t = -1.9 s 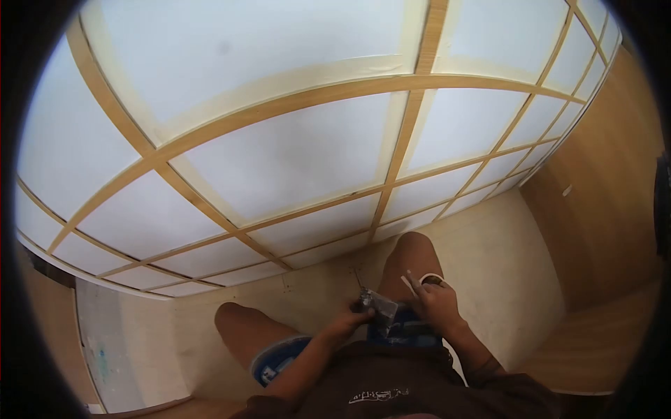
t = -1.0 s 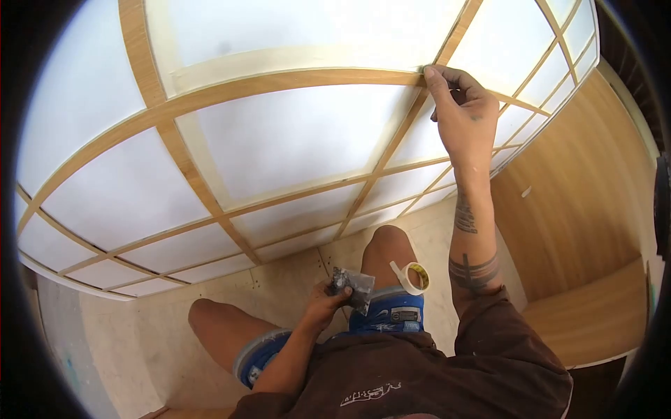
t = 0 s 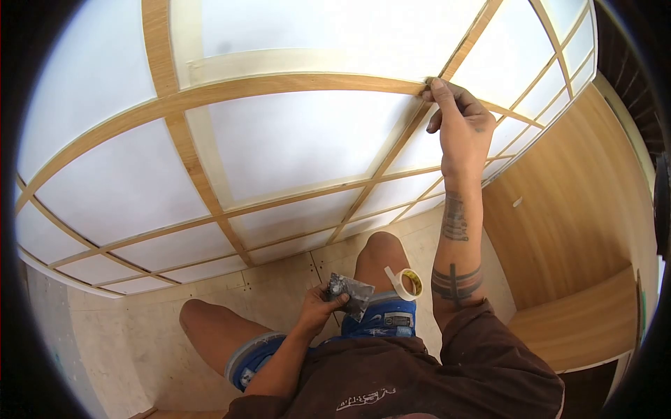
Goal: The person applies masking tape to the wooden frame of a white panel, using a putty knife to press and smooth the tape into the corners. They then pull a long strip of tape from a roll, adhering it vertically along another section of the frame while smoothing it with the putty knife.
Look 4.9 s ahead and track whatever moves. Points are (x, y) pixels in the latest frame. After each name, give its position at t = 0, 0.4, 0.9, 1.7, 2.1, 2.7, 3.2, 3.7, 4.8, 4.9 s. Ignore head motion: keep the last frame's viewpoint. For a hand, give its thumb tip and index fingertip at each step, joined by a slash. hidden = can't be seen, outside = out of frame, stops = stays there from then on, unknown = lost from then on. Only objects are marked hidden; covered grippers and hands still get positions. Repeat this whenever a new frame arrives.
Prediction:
right hand: (438, 80)/(429, 84) (435, 81)/(430, 90) (428, 80)/(432, 84) (431, 79)/(432, 87) (434, 79)/(430, 87) (432, 82)/(428, 85) (436, 81)/(438, 85) (439, 77)/(447, 79) (434, 76)/(441, 83) (432, 75)/(441, 82)

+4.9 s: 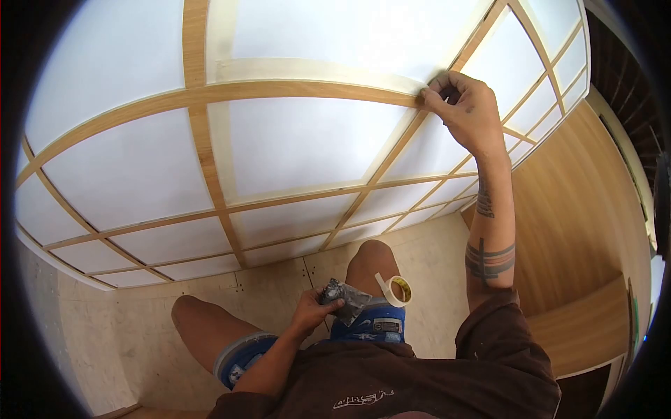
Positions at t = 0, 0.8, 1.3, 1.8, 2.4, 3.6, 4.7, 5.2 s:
right hand: (426, 89)/(434, 96) (428, 92)/(434, 94) (430, 93)/(437, 97) (429, 93)/(436, 94) (429, 91)/(435, 91) (431, 89)/(451, 92) (428, 99)/(433, 102) (429, 95)/(437, 92)

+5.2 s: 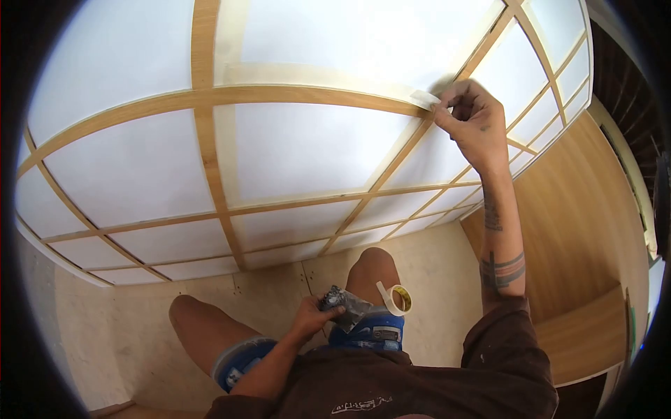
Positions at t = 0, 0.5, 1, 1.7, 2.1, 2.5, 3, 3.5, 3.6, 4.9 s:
right hand: (437, 105)/(445, 102) (432, 105)/(445, 99) (436, 101)/(448, 94) (436, 104)/(446, 92) (426, 91)/(439, 84) (412, 92)/(433, 90) (434, 98)/(453, 100) (434, 104)/(442, 98) (433, 103)/(440, 99) (433, 104)/(441, 105)

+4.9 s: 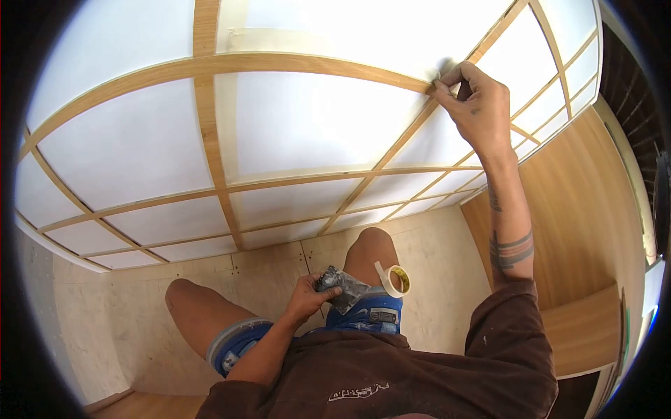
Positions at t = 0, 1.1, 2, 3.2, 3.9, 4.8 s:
right hand: (442, 82)/(449, 84) (441, 81)/(447, 80) (444, 75)/(456, 68) (421, 72)/(448, 73) (433, 76)/(454, 81) (461, 67)/(483, 93)

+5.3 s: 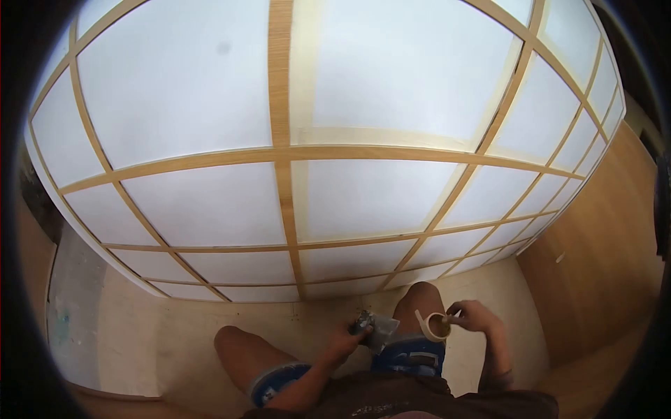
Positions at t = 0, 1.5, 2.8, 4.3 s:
masking tape roll: (436, 327) (405, 307) (360, 291) (382, 196)
metal putty knife: (375, 329) (338, 333) (362, 357) (388, 325)
left hand: (369, 326)/(364, 322) (334, 309)/(340, 321) (360, 319)/(358, 299) (378, 211)/(384, 232)
right hand: (446, 317)/(449, 311) (403, 314)/(405, 312) (372, 296)/(374, 286) unknown

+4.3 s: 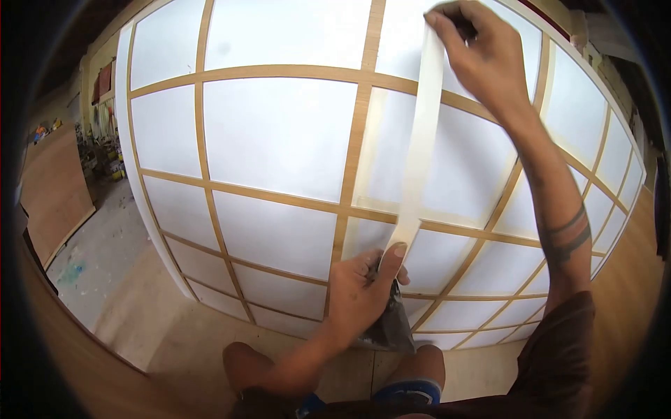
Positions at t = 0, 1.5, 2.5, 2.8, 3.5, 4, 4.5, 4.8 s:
masking tape roll: (403, 241) (340, 229) (328, 304) (326, 304) (329, 307) (334, 294) (367, 295) (407, 345)
metal putty knife: (391, 323) (343, 341) hidden hidden hidden hidden (329, 359) hidden
left hand: (398, 246)/(400, 263) (343, 243)/(356, 251) (325, 348)/(333, 341) (323, 347)/(332, 340) (325, 347)/(334, 343) (339, 338)/(340, 327) (345, 327)/(356, 323) (366, 367)/(379, 364)
right hand: (438, 17)/(441, 14) outside outside outside outside (356, 8)/(365, 22) (347, 194)/(323, 243) (335, 267)/(320, 309)

